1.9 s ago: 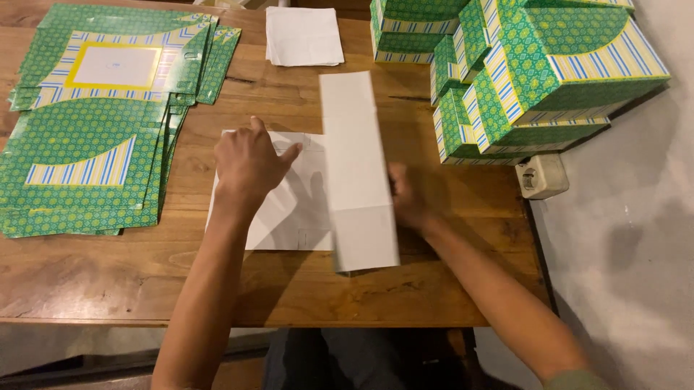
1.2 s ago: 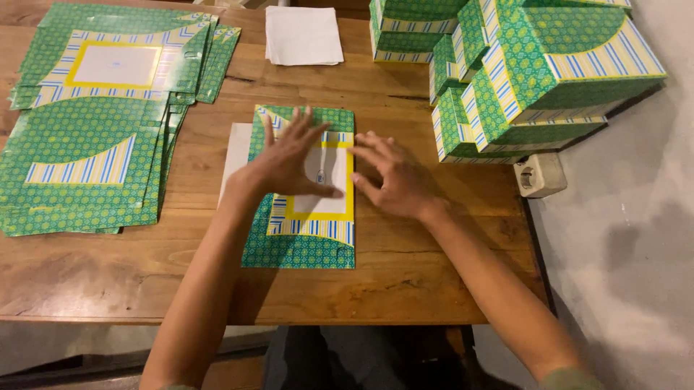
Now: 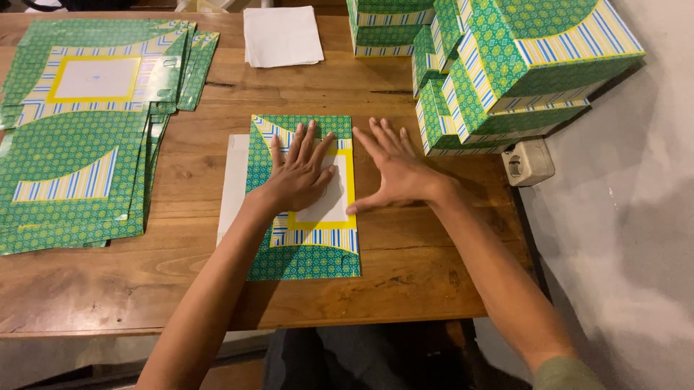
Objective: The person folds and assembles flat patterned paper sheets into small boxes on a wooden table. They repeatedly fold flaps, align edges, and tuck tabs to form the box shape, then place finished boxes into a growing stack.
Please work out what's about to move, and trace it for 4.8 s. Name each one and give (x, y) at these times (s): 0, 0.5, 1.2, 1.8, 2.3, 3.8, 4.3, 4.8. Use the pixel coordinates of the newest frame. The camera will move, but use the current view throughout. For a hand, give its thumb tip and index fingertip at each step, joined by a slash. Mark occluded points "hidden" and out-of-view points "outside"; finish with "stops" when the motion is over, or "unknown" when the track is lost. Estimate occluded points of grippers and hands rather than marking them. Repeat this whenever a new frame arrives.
left hand: (335, 168)/(333, 137) (335, 168)/(332, 138) (390, 206)/(387, 184) (468, 330)/(493, 324) (353, 244)/(370, 249) outside (337, 153)/(334, 118) (341, 150)/(333, 120)
right hand: (344, 219)/(354, 128) (343, 200)/(355, 127) (356, 160)/(344, 133) (353, 152)/(344, 137) (353, 150)/(344, 135) (351, 152)/(343, 134) (352, 151)/(346, 133) (346, 239)/(341, 136)

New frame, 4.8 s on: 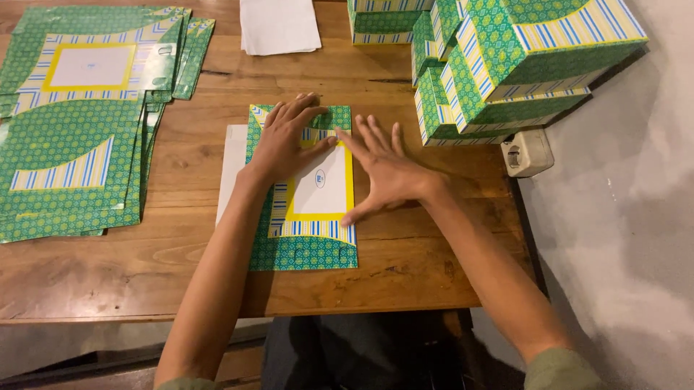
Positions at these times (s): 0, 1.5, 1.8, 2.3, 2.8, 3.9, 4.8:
left hand: (334, 141)/(327, 110) (318, 127)/(310, 92) (275, 129)/(258, 103) (276, 132)/(243, 106) (273, 130)/(239, 108) (245, 133)/(242, 141) (257, 114)/(260, 117)
right hand: (337, 232)/(333, 127) (340, 227)/(333, 130) (338, 226)/(329, 137) (331, 189)/(329, 140) (331, 189)/(329, 141) (338, 166)/(334, 134) (353, 148)/(350, 140)

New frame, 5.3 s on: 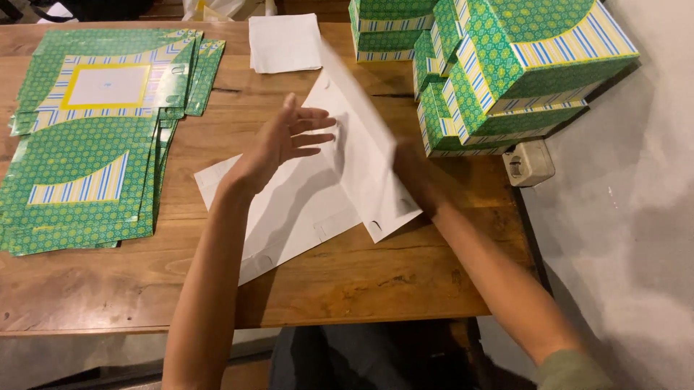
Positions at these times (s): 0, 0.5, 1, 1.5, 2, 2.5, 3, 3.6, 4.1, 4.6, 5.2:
green patterned cardboard box blank with white inside: (325, 184) (331, 175) (334, 183) (330, 180) (334, 171) (350, 177) (357, 182) stops
left hand: (290, 94)/(327, 115) (256, 161)/(220, 133) (255, 192)/(226, 160) (255, 180)/(226, 175) (232, 139)/(215, 112) (234, 84)/(260, 104) (296, 163)/(288, 126) (277, 159)/(257, 111) (283, 190)/(260, 119) (287, 222)/(261, 124) (294, 231)/(265, 128)
right hand: (347, 143)/(341, 145) (426, 98)/(411, 69) (322, 209)/(311, 175) (319, 201)/(311, 170) (328, 188)/(321, 164) (332, 177)/(320, 158) (351, 153)/(342, 126) (321, 198)/(318, 161) (322, 198)/(317, 162) (323, 199)/(317, 164) (310, 220)/(296, 184)

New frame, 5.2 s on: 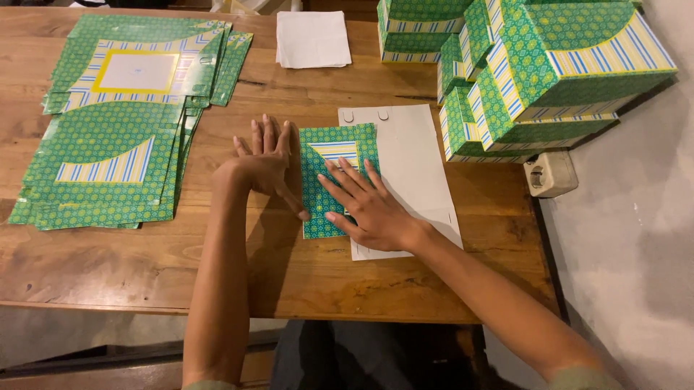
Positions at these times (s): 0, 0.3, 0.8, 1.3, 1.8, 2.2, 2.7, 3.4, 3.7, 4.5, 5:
left hand: (310, 226)/(287, 122) (305, 202)/(279, 108) (309, 159)/(258, 94) (303, 157)/(262, 99) (302, 202)/(275, 115) (308, 221)/(285, 118) (315, 182)/(283, 104) (309, 140)/(285, 102) (317, 167)/(286, 118) (317, 151)/(282, 123) (391, 201)/(374, 130)
right hand: (327, 216)/(315, 180) (326, 217)/(316, 181) (325, 216)/(317, 181) (327, 216)/(316, 179) (326, 216)/(315, 180) (328, 209)/(318, 173) (330, 205)/(323, 169) (330, 205)/(323, 168) (333, 206)/(325, 169) (333, 205)/(325, 170) (392, 140)/(389, 132)

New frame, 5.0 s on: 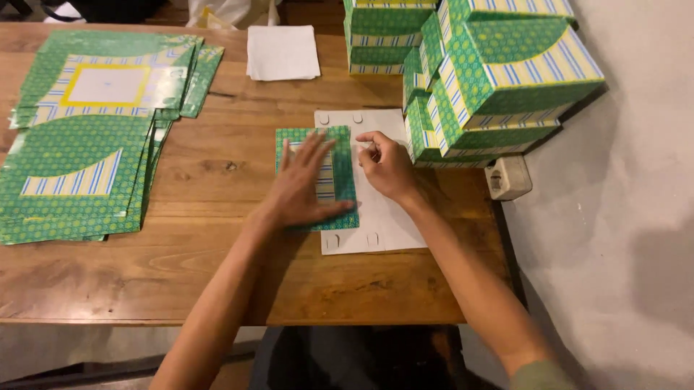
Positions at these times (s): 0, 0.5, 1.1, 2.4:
green patterned cardboard box blank with white inside: (349, 182) (348, 183) (337, 178) (293, 170)
left hand: (356, 208)/(340, 140) (361, 209)/(343, 146) (304, 175)/(296, 117) (346, 244)/(341, 177)

